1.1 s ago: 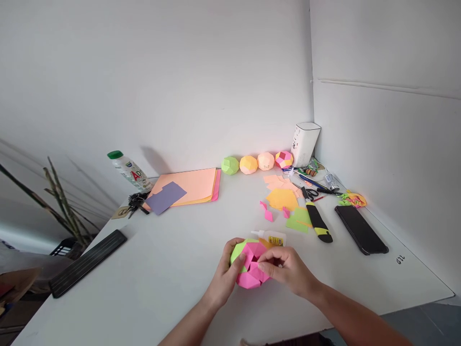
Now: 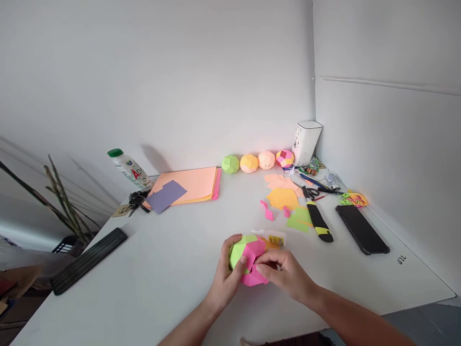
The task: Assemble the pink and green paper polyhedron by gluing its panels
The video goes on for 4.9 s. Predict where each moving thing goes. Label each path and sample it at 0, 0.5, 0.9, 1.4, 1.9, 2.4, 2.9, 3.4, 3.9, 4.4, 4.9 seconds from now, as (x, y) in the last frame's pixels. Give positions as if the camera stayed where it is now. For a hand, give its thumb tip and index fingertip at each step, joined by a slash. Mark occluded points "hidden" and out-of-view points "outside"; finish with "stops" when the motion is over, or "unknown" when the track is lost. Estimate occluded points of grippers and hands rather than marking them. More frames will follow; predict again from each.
left hand: (244, 251)/(242, 239) (244, 254)/(242, 239) (241, 249)/(243, 240) (236, 245)/(239, 239) (237, 247)/(241, 241) (237, 247)/(242, 241) (239, 248)/(243, 241) (235, 244)/(239, 240) (231, 244)/(236, 239) (234, 244)/(240, 241) (233, 252)/(238, 240)
right hand: (256, 266)/(252, 273) (256, 266)/(254, 274) (258, 263)/(263, 261) (258, 260)/(269, 259) (258, 260)/(270, 259) (258, 260)/(270, 259) (258, 257)/(273, 257) (260, 255)/(259, 249) (255, 259)/(259, 264) (255, 263)/(266, 267) (255, 267)/(264, 264)

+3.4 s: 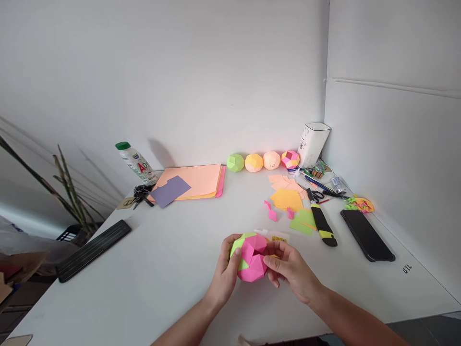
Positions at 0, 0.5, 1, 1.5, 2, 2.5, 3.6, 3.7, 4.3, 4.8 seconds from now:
left hand: (239, 243)/(242, 239) (235, 243)/(240, 238) (238, 243)/(244, 240) (237, 251)/(242, 239) stops
right hand: (264, 255)/(262, 249) (259, 259)/(262, 264) (259, 263)/(269, 268) (259, 268)/(268, 265) (260, 269)/(271, 268) (259, 268)/(271, 267) (260, 268)/(272, 268) (260, 268)/(271, 268) (260, 268)/(272, 270) (263, 265)/(273, 268)

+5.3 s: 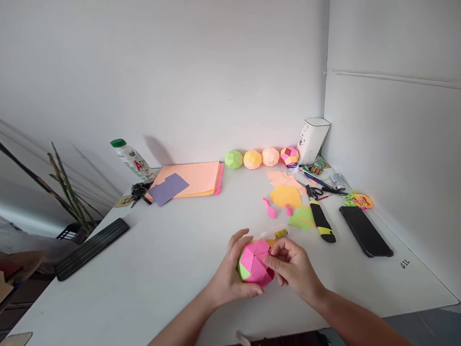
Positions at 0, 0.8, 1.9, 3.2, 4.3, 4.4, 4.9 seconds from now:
left hand: (262, 294)/(254, 239) (266, 279)/(262, 245) (268, 280)/(265, 246) (269, 284)/(265, 244) (262, 273)/(264, 244) stops

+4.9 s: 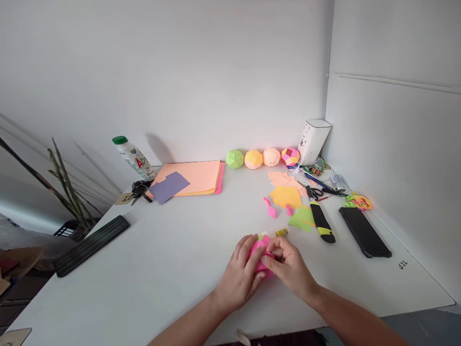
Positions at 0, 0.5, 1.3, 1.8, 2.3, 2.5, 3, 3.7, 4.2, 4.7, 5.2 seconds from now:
left hand: (264, 273)/(267, 246) (266, 276)/(266, 244) (269, 284)/(255, 236) (267, 276)/(258, 238) (265, 268)/(261, 239) (267, 268)/(261, 240) (265, 267)/(261, 239) (261, 265)/(258, 237) (261, 268)/(255, 233) (265, 272)/(255, 234) (263, 267)/(265, 241)
right hand: (261, 254)/(271, 256) (264, 249)/(272, 253) (268, 242)/(270, 247) (264, 249)/(269, 245) (261, 262)/(263, 240) (262, 262)/(263, 240) (262, 257)/(264, 238) (262, 265)/(261, 235) (263, 263)/(261, 233) (264, 259)/(261, 237) (264, 255)/(264, 244)

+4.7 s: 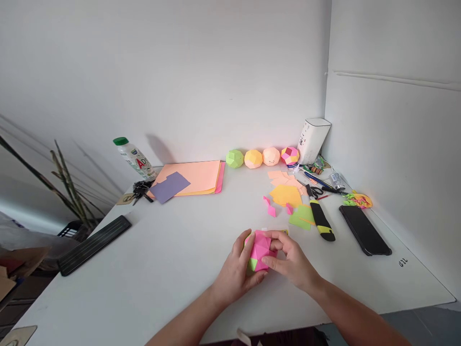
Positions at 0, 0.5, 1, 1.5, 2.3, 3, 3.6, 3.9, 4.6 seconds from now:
pink and green paper polyhedron: (260, 251) (260, 250) (260, 250) (260, 249) (262, 249) (262, 251) (258, 249) (255, 252) (249, 252)
left hand: (265, 270)/(255, 232) (263, 265)/(264, 239) (263, 265)/(264, 240) (263, 263)/(261, 238) (263, 263)/(261, 238) (266, 267)/(250, 232) (248, 256)/(246, 228) (240, 240)/(257, 230) (231, 239)/(254, 234)
right hand: (263, 257)/(261, 236) (264, 253)/(264, 242) (263, 252)/(263, 245) (262, 255)/(264, 247) (262, 254)/(264, 242) (262, 258)/(264, 244) (261, 260)/(262, 245) (270, 264)/(266, 256) (268, 250)/(265, 235)

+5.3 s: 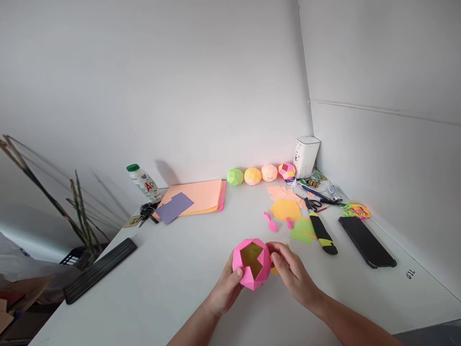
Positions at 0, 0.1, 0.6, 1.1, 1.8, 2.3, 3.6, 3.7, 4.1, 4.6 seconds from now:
pink and green paper polyhedron: (251, 264) (252, 264) (255, 270) (253, 266) (235, 253) (234, 257) stops
small folded pink paper piece: (290, 223) (290, 223) (290, 223) (290, 223) (290, 223) (290, 223) (297, 218) (297, 219) (262, 259) (260, 250)
left hand: (243, 266)/(255, 248) (242, 263)/(254, 248) (246, 263)/(257, 248) (237, 251)/(261, 259) (215, 243)/(239, 241) (214, 239)/(246, 245) (213, 241)/(245, 243) (214, 241)/(246, 243) (214, 241)/(245, 242) (211, 241)/(241, 239)
right hand: (273, 251)/(262, 250) (274, 251)/(266, 247) (267, 281)/(259, 264) (266, 273)/(263, 269) (285, 241)/(281, 247) (280, 242)/(277, 243) (293, 213)/(293, 221) (290, 215)/(291, 220) (269, 257)/(259, 263) (266, 257)/(257, 258)

